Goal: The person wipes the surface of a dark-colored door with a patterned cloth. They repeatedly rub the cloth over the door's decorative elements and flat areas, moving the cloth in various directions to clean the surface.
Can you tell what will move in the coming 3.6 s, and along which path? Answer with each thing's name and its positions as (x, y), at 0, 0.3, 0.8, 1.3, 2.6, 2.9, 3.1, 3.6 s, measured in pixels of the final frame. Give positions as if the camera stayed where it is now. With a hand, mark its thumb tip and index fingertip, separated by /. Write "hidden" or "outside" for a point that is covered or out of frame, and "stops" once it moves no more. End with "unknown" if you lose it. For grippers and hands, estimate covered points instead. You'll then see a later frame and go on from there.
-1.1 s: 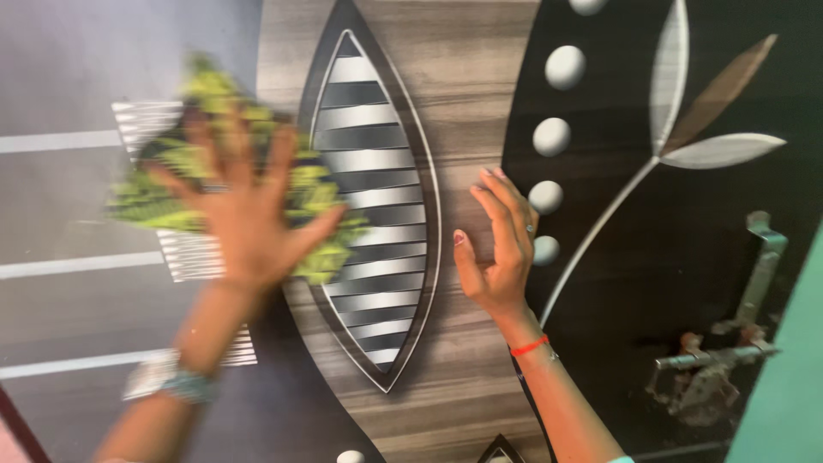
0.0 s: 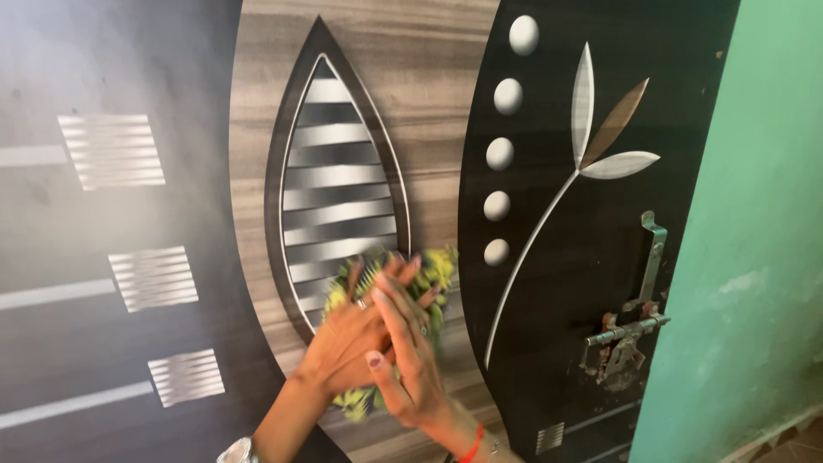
yellow-green and black patterned cloth: (383, 322) (373, 356) (392, 304) (443, 274) (398, 239) (360, 337) (284, 154) (268, 374)
left hand: (404, 342)/(417, 297) (362, 330)/(386, 281) (391, 292)/(373, 244) (443, 268)/(430, 214) (385, 228)/(359, 173) (345, 326)/(322, 275) (267, 136)/(215, 74) (262, 364)/(241, 323)
right hand: (377, 347)/(389, 279) (398, 376)/(410, 312) (397, 299)/(409, 246) (445, 267)/(457, 220) (401, 238)/(411, 187) (357, 328)/(363, 274) (287, 162)/(287, 100) (256, 383)/(274, 320)

